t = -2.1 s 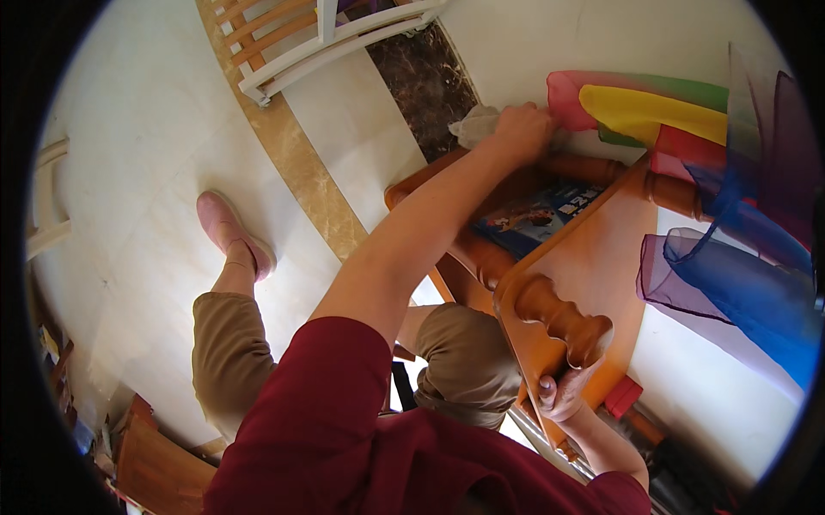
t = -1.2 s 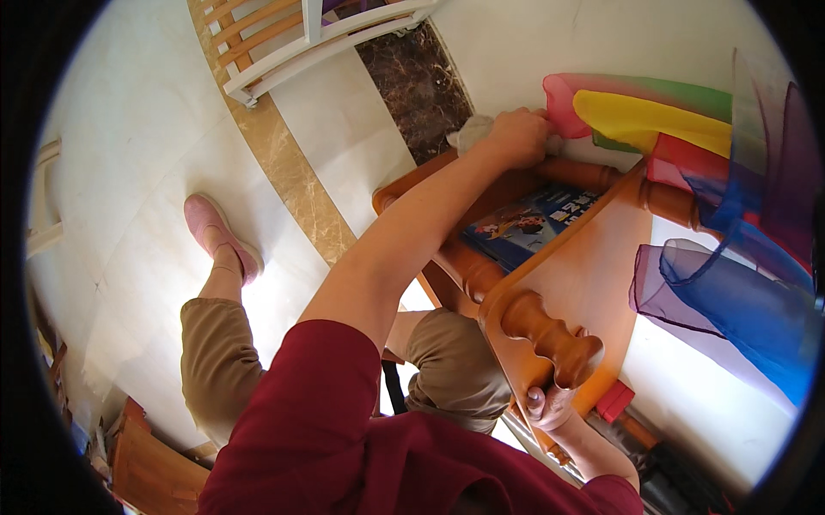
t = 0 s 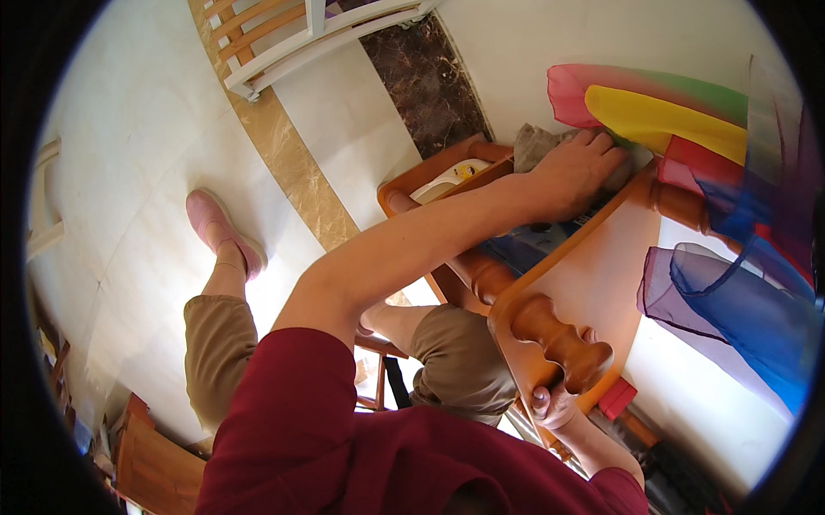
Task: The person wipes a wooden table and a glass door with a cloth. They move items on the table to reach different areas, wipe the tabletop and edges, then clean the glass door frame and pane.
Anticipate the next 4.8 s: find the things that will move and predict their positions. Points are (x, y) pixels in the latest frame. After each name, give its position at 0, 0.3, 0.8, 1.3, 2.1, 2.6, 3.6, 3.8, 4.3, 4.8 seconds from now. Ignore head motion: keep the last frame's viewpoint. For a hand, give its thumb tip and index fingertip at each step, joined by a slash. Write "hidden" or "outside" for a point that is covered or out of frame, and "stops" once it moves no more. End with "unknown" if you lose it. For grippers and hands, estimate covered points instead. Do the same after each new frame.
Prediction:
gray cleaning cloth: (547, 148) (514, 165) (445, 193) (472, 140) (448, 147) (444, 143) (443, 148) (464, 138) (527, 146) (421, 181)
left hand: (587, 185)/(614, 157) (529, 150)/(548, 131) (459, 173)/(476, 160) (512, 197)/(521, 192) (500, 196)/(499, 193) (503, 185)/(498, 184) (514, 175)/(516, 171) (524, 178)/(526, 171) (515, 155)/(526, 138) (414, 175)/(422, 162)
right hand: (533, 396)/(578, 345) (532, 393)/(577, 342) (539, 391)/(581, 342) (540, 391)/(573, 343) (537, 391)/(566, 342) (534, 390)/(561, 344) (531, 395)/(567, 348) (527, 388)/(571, 346) (525, 391)/(568, 358) (543, 389)/(581, 339)

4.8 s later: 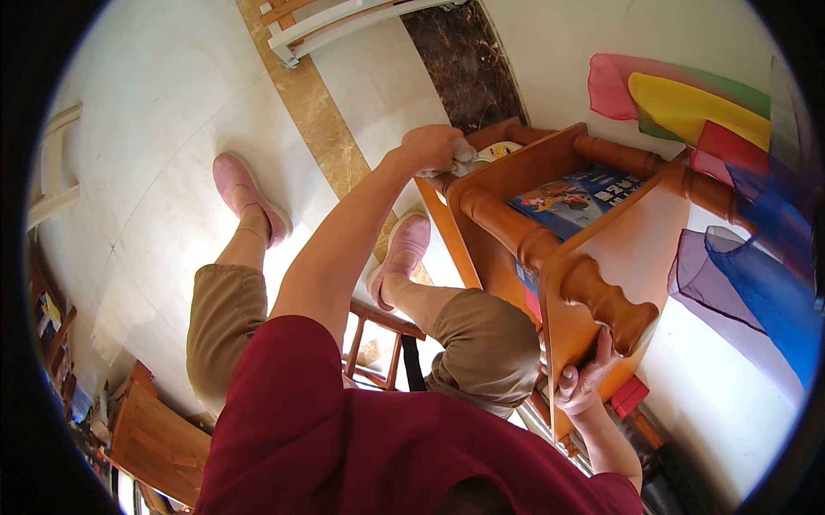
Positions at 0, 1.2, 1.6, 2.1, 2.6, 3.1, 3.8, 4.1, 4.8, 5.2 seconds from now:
gray cleaning cloth: (459, 156) (362, 402) (470, 463) (583, 380) (581, 381) (592, 401) (606, 367) (622, 330) (588, 350) (569, 407)
left hand: (453, 149)/(460, 138) (308, 446)/(314, 356) (427, 468)/(467, 421) (566, 513)/(607, 475) (413, 406)/(414, 372) (370, 409)/(378, 371) (272, 381)/(300, 329) (248, 400)/(276, 327) (243, 387)/(274, 312) (261, 360)/(295, 298)
right hand: (569, 372)/(609, 324) (532, 385)/(574, 391) (468, 469)/(502, 477) (609, 398)/(617, 387) (579, 399)/(588, 395) (556, 427)/(559, 419) (619, 356)/(630, 351) (634, 315)/(643, 307) (575, 345)/(598, 334) (573, 401)/(589, 397)

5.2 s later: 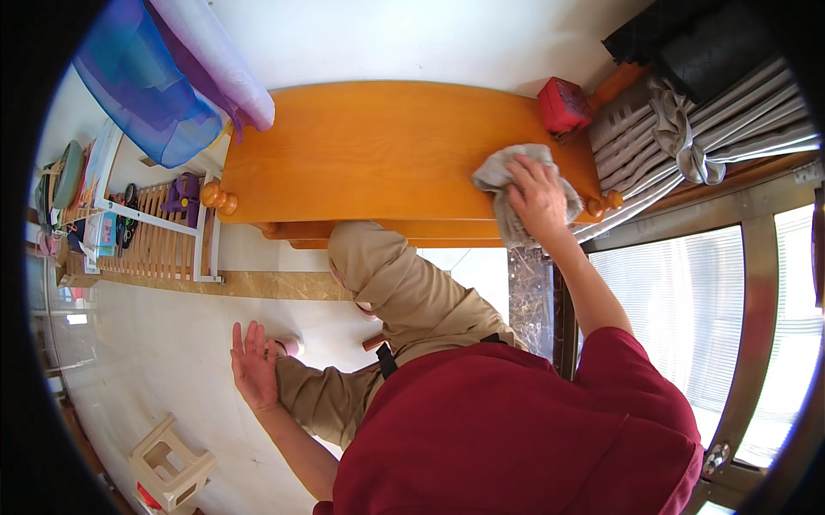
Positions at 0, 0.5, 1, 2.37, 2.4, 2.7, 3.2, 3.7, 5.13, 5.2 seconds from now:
gray cleaning cloth: (522, 191) (567, 205) (593, 200) (416, 119) (403, 115) (298, 146) (343, 177) (288, 196) (552, 234) (564, 236)
left hand: (229, 350)/(237, 323) (233, 338)/(242, 313) (228, 339)/(238, 315) (229, 398)/(230, 366) (229, 401)/(230, 368) (231, 421)/(230, 390) (256, 457)/(248, 429) (243, 438)/(237, 405) (226, 352)/(235, 327) (226, 355)/(235, 329)
right hand: (514, 184)/(514, 162) (582, 203)/(583, 183) (603, 186)/(613, 176) (395, 108)/(397, 87) (381, 105)/(381, 84) (260, 150)/(252, 128) (336, 164)/(332, 141) (268, 234)/(249, 218) (539, 246)/(543, 226) (567, 249)/(584, 226)

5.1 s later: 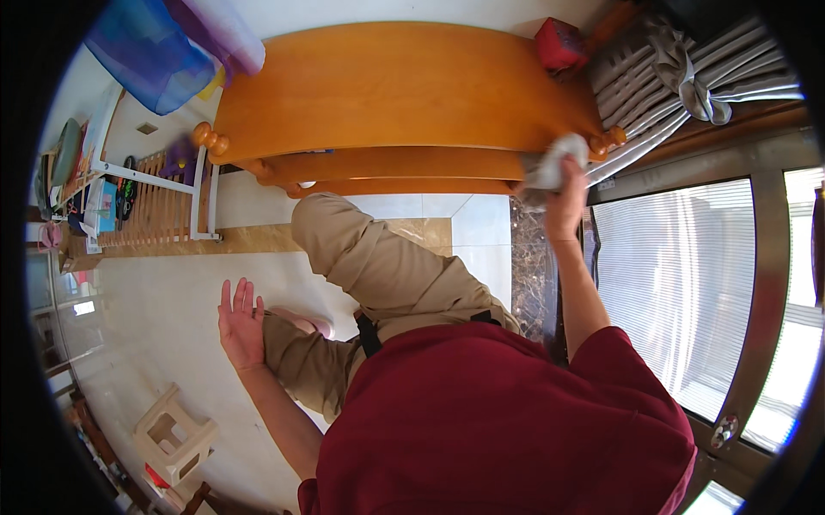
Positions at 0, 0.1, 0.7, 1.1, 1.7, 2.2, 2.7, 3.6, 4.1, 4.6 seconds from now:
gray cleaning cloth: (552, 170) (565, 176) (483, 190) (349, 197) (302, 195) (194, 125) (226, 133) (285, 85) (521, 72) (497, 105)
left hand: (217, 305)/(228, 280) (218, 308)/(228, 282) (214, 342)/(220, 312) (219, 367)/(223, 335) (219, 377)/(223, 344) (216, 366)/(219, 331) (213, 367)/(216, 333) (210, 337)/(218, 306) (210, 348)/(214, 317) (214, 335)/(220, 305)
right hand: (538, 184)/(541, 161) (568, 190)/(585, 165) (487, 177)/(513, 169) (344, 178)/(380, 164) (302, 178)/(303, 165) (207, 148)/(175, 140) (204, 136)/(210, 115) (255, 122)/(252, 95) (497, 66)/(511, 52) (476, 124)/(479, 93)

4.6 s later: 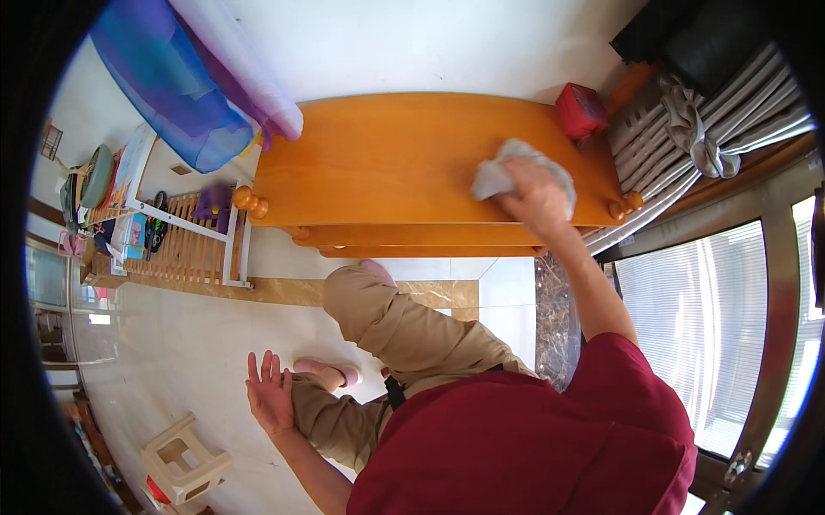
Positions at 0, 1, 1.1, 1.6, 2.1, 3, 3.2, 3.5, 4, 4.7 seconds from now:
gray cleaning cloth: (522, 178) (591, 171) (579, 179) (505, 159) (368, 126) (388, 191) (390, 160) (364, 144) (373, 149) (373, 141)
left hand: (244, 380)/(251, 352) (250, 379)/(254, 353) (250, 379)/(255, 353) (241, 386)/(250, 371) (258, 380)/(272, 396) (249, 361)/(261, 379) (245, 366)/(259, 382) stops
right hand: (502, 197)/(505, 166) (598, 162)/(608, 149) (588, 176)/(600, 151) (495, 134)/(508, 118) (331, 125)/(335, 113) (374, 184)/(369, 164) (364, 143)/(357, 128) (327, 124)/(322, 115) (346, 129)/(342, 117) (332, 125)/(339, 107)

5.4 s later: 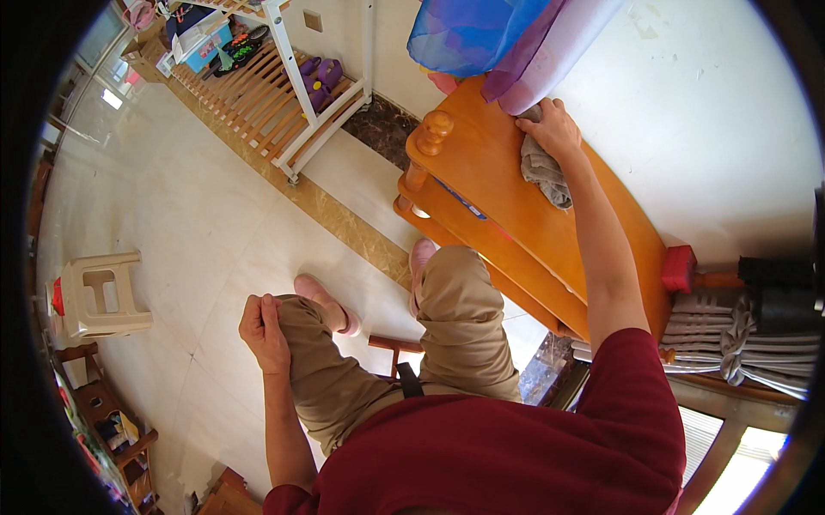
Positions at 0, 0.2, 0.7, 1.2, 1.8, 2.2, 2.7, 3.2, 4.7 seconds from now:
gray cleaning cloth: (543, 162) (543, 162) (543, 160) (510, 155) (519, 234) (569, 153) (637, 238) (648, 316) (658, 382)
left hand: (266, 294)/(272, 315) (268, 290)/(274, 311) (264, 291)/(269, 314) (270, 284)/(274, 308) (270, 283)/(277, 302) (273, 273)/(279, 296) (281, 267)/(288, 288) (284, 261)/(290, 276) (306, 247)/(309, 263)
right hand: (520, 121)/(534, 106) (522, 122)/(537, 105) (534, 124)/(541, 106) (497, 111)/(497, 99) (511, 211)/(502, 187) (522, 121)/(530, 105) (637, 228)/(642, 210) (651, 308)/(662, 294) (664, 383)/(678, 380)

